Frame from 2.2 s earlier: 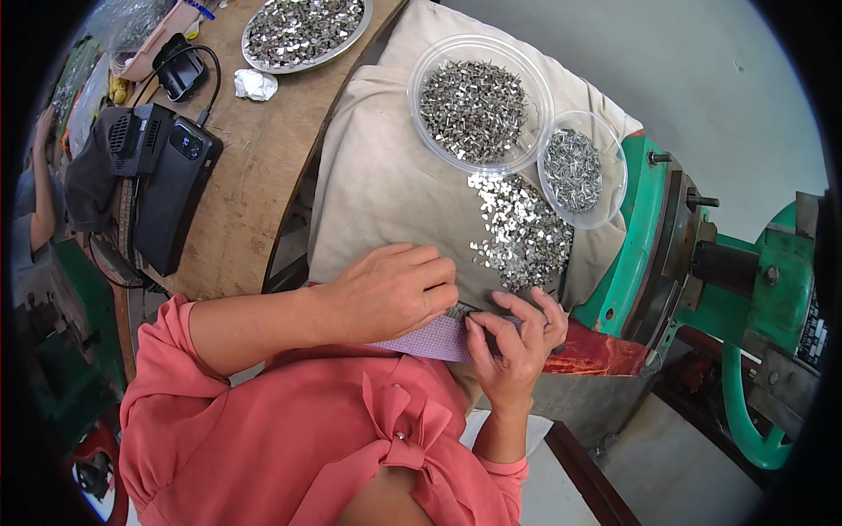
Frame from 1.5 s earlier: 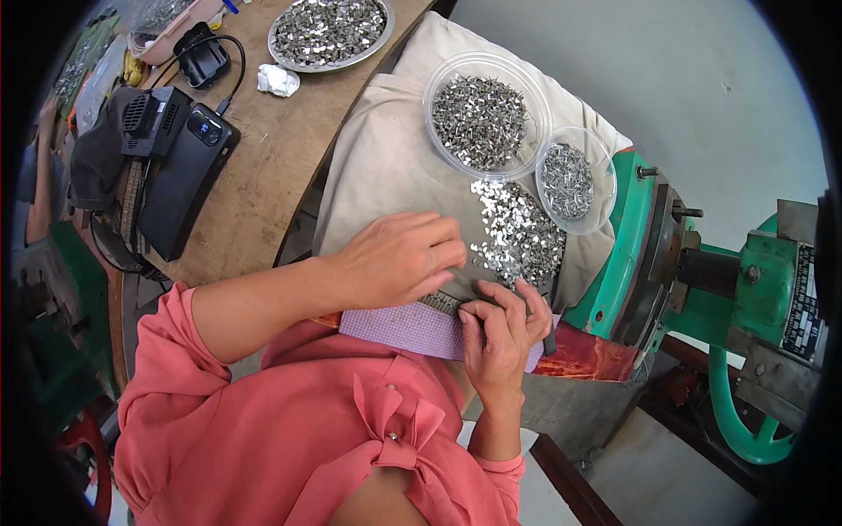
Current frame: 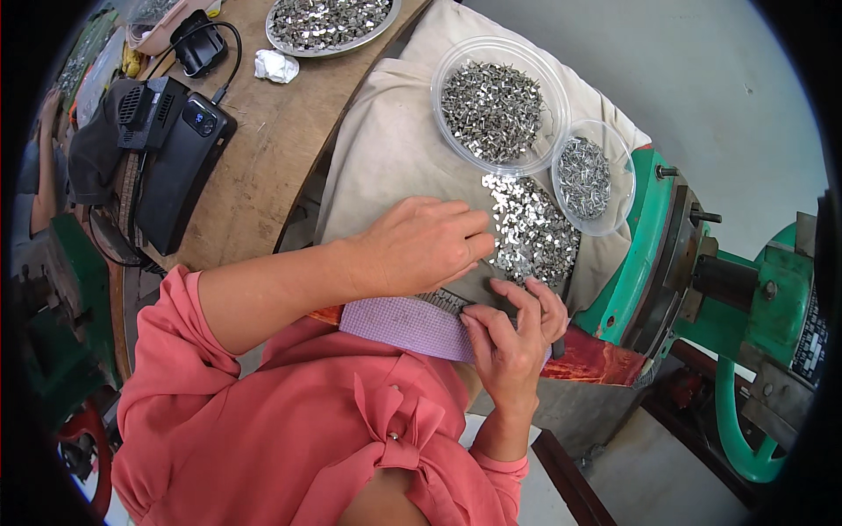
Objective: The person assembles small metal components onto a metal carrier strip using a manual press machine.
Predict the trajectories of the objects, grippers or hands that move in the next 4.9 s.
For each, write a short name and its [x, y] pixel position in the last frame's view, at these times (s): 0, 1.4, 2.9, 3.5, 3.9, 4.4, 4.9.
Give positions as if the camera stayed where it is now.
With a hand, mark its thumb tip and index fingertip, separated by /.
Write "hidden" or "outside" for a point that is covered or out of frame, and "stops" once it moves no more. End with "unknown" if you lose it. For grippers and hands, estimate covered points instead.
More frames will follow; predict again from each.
metal carrier strip: [447, 301] [472, 318] [481, 320] [469, 314] [463, 311] stops
left hand: [466, 265]/[469, 250] [457, 315]/[456, 304] [455, 313]/[455, 305] [459, 323]/[458, 314] [463, 281]/[461, 271] [461, 274]/[462, 261] [462, 273]/[462, 262]
right hand: [467, 321]/[473, 314] [499, 266]/[506, 264] [503, 312]/[510, 308] [485, 334]/[491, 327] [485, 332]/[488, 327] [481, 328]/[484, 329] [504, 296]/[508, 288]

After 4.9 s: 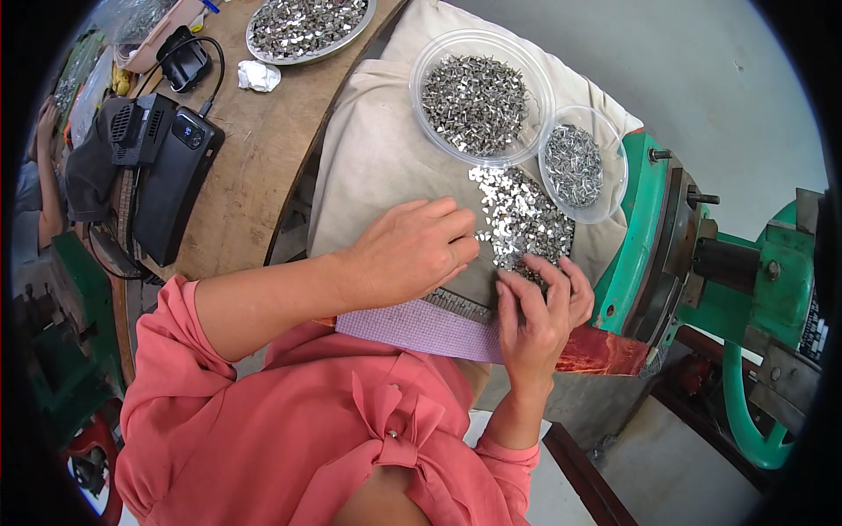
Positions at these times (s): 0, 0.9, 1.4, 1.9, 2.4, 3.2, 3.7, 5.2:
metal carrier strip: [457, 305] [479, 315] [479, 315] [480, 318] [474, 314] [464, 309] [469, 312] [452, 303]
left hand: [456, 268]/[455, 257] [466, 316]/[463, 307] [463, 319]/[466, 306] [464, 319]/[465, 308] [462, 323]/[463, 313] [446, 319]/[457, 298] [449, 322]/[458, 304] [423, 303]/[425, 293]
right hand: [500, 289]/[504, 281] [501, 280]/[504, 271] [497, 272]/[500, 265] [492, 324]/[498, 319] [492, 328]/[496, 323] [478, 325]/[478, 322] [486, 327]/[488, 323] [465, 326]/[468, 319]

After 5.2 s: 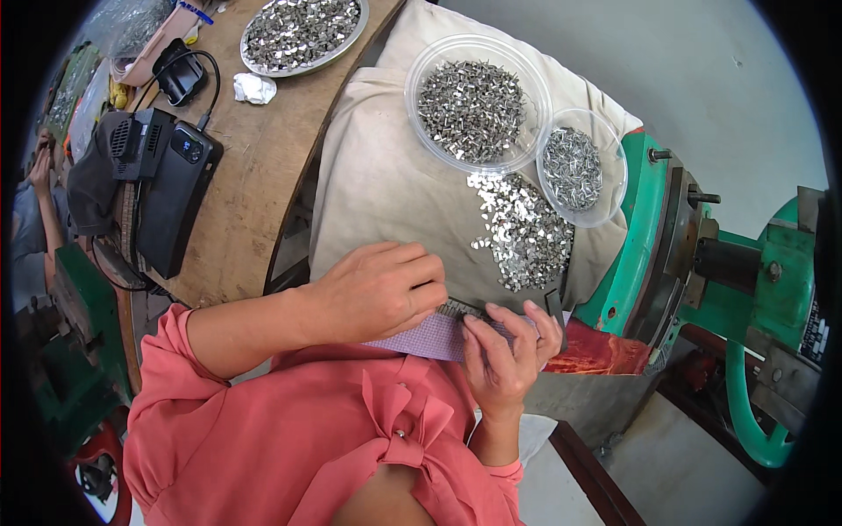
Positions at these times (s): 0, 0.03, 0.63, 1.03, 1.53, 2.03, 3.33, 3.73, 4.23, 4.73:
metal carrier strip: [454, 309] [453, 309] [446, 306] [451, 308] [452, 308] [458, 296] [457, 295] [462, 296] stops
left hand: [425, 309]/[427, 300] [425, 311]/[428, 300] [419, 313]/[426, 294] [421, 306]/[422, 298] [406, 308]/[410, 284] [412, 291]/[418, 272] [410, 293]/[419, 267] [407, 288]/[417, 262] [412, 284]/[416, 263] [418, 286]/[422, 263]
right hand: [468, 331]/[470, 325] [465, 330]/[467, 323] [456, 327]/[455, 318] [468, 329]/[469, 325] [477, 338]/[497, 322] [486, 323]/[501, 317] [482, 323]/[500, 315] [483, 320]/[500, 312] [486, 316]/[503, 305] [488, 316]/[507, 304]

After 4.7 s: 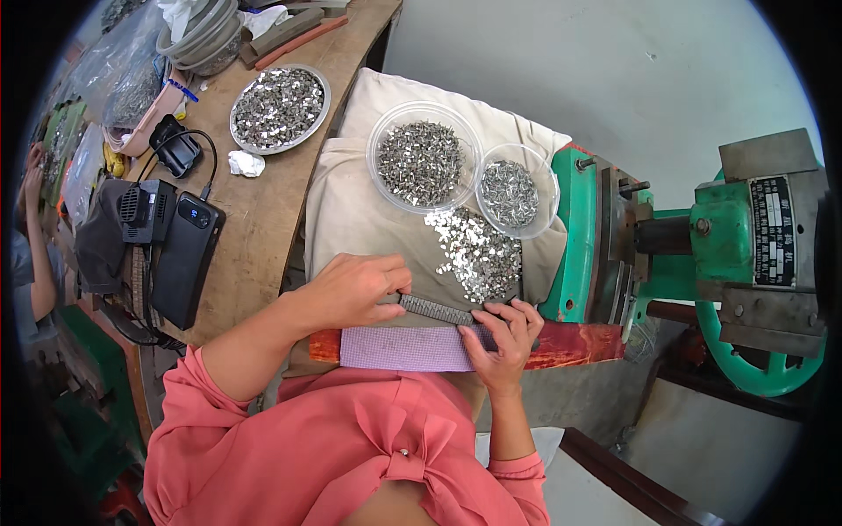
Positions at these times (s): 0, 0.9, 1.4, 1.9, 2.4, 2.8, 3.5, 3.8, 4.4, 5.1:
left hand: [398, 313]/[399, 293] [432, 305]/[405, 298] [454, 297]/[422, 304] [469, 303]/[439, 303] [470, 295]/[444, 293] [472, 269]/[447, 269] [497, 249]/[480, 241] [529, 203]/[536, 183] [532, 191]/[536, 186] [544, 185]/[534, 180]
right hand: [464, 331]/[477, 316] [456, 327]/[472, 311] [515, 305]/[528, 296] [498, 199]/[507, 175] [500, 188]/[506, 175] [502, 190]/[508, 180] [506, 188]/[508, 186] [532, 186]/[531, 186] [544, 185]/[539, 183] [552, 182]/[539, 178]

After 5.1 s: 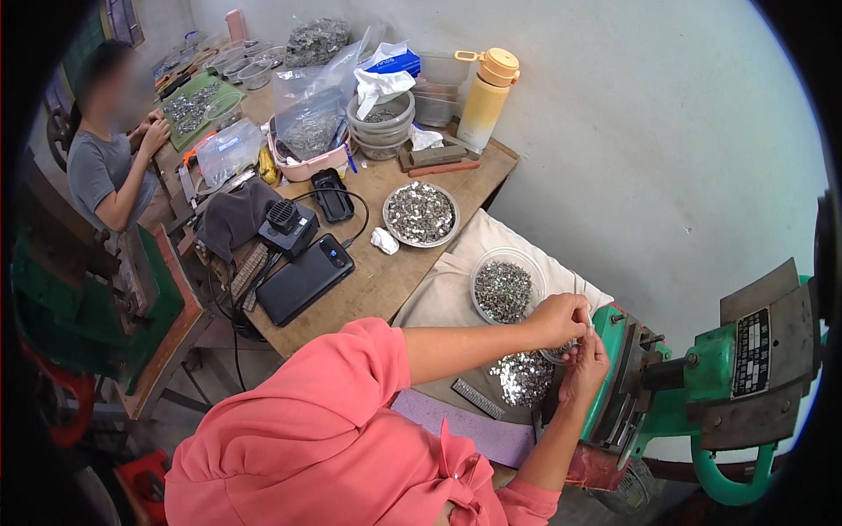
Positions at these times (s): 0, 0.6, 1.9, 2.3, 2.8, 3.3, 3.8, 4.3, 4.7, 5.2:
metal carrier strip: [478, 398] [478, 398] [473, 397] [472, 399] [454, 401] [457, 402] [455, 402] [446, 398] stops
left hand: [583, 330]/[576, 325] [576, 324]/[572, 323] [452, 390]/[464, 374] [443, 398]/[458, 383] [429, 400]/[444, 387] [420, 407]/[448, 395] [422, 401]/[435, 382] stops
right hand: [589, 329]/[581, 325] [584, 324]/[578, 323] [571, 332]/[570, 333] [559, 348]/[559, 348] [474, 386]/[479, 383] [476, 388]/[482, 386] [474, 392]/[482, 388] [453, 389]/[457, 385] [447, 389]/[451, 387] unknown

